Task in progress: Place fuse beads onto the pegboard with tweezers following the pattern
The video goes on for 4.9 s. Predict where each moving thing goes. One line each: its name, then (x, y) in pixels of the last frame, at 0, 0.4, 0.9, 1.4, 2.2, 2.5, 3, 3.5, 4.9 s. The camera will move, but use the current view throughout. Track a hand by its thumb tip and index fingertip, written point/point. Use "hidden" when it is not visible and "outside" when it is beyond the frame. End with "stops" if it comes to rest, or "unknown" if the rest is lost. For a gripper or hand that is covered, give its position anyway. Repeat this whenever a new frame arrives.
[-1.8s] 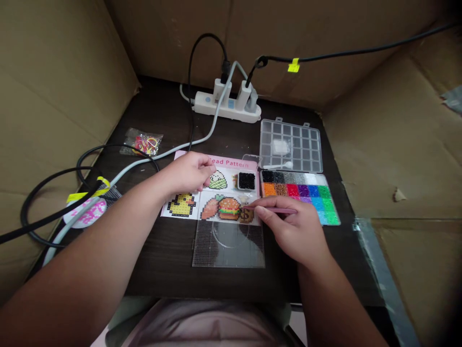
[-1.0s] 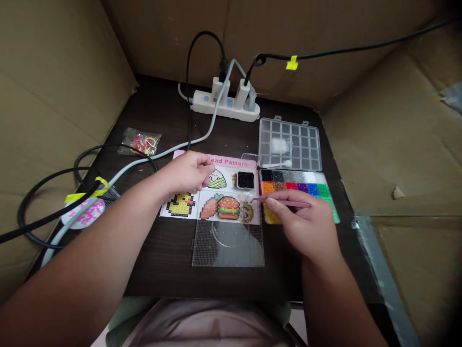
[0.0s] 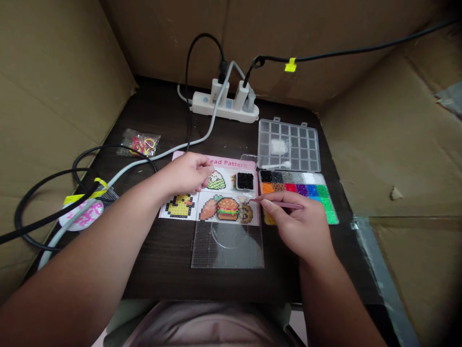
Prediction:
pink tweezers: (277, 203) (277, 204) (277, 203) (277, 204) (277, 203) (280, 199) (281, 192) (276, 192) (277, 192)
right hand: (264, 199)/(260, 200) (264, 200)/(261, 200) (264, 200)/(260, 199) (264, 200)/(260, 199) (263, 200)/(260, 199) (267, 196)/(264, 195) (267, 188)/(264, 184) (264, 188)/(260, 185) (263, 186)/(260, 184)

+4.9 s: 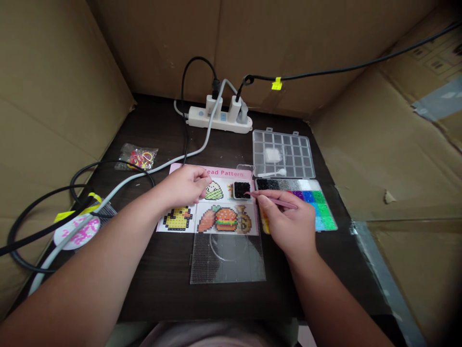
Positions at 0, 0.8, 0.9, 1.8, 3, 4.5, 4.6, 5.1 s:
pink tweezers: (273, 200) (285, 205) (285, 205) (278, 213) (277, 213) (278, 212) (279, 210) (290, 202)
right hand: (260, 196)/(257, 194) (268, 200)/(270, 198) (270, 200)/(271, 199) (265, 210)/(262, 209) (263, 210)/(260, 209) (263, 209)/(260, 209) (266, 207)/(263, 205) (272, 196)/(273, 191)

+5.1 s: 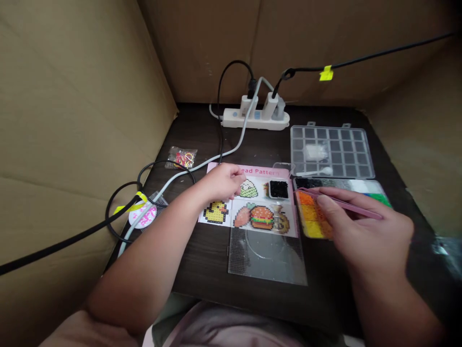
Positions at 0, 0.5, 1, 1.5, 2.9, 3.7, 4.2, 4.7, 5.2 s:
pink tweezers: (342, 203) (321, 201) (319, 201) (320, 200) (330, 208) (327, 211) stops
right hand: (318, 195)/(318, 190) (305, 195)/(301, 191) (305, 195)/(298, 191) (304, 195)/(299, 192) (312, 203)/(309, 203) (309, 207)/(306, 207) stops

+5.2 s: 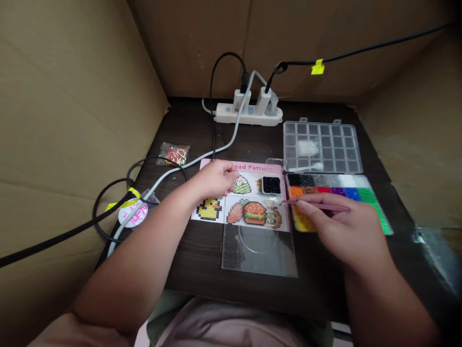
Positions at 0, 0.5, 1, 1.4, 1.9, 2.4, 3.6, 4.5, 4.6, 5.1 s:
pink tweezers: (316, 205) (317, 209) (315, 209) (315, 209) (315, 209) (315, 209) (305, 194) stops
right hand: (298, 202)/(298, 201) (300, 204)/(298, 204) (299, 205)/(295, 204) (298, 205)/(295, 205) (298, 206)/(295, 204) (298, 206)/(294, 204) (290, 190)/(285, 186) (288, 188)/(283, 185) stops

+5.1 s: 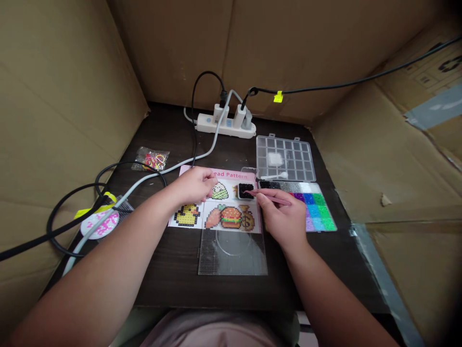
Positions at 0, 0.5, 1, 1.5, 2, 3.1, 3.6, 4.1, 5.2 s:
pink tweezers: (271, 199) (281, 199) (290, 209) (289, 212) (282, 213) (285, 205) (270, 200) stops
right hand: (257, 193)/(255, 192) (268, 196)/(265, 194) (275, 206)/(278, 205) (274, 209)/(273, 209) (269, 211)/(266, 211) (274, 203)/(271, 199) (259, 197)/(255, 193) stops

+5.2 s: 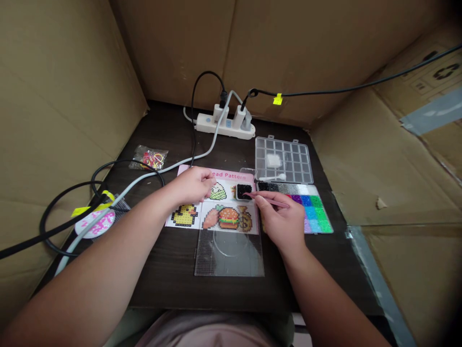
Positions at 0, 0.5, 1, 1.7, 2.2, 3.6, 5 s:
pink tweezers: (269, 200) (269, 200) (269, 201) (280, 202) (287, 208) (278, 215) (278, 215)
right hand: (257, 196)/(254, 194) (257, 195)/(255, 195) (257, 196)/(256, 195) (267, 197)/(265, 195) (271, 204)/(273, 202) (265, 212)/(263, 212) (266, 213)/(262, 213)

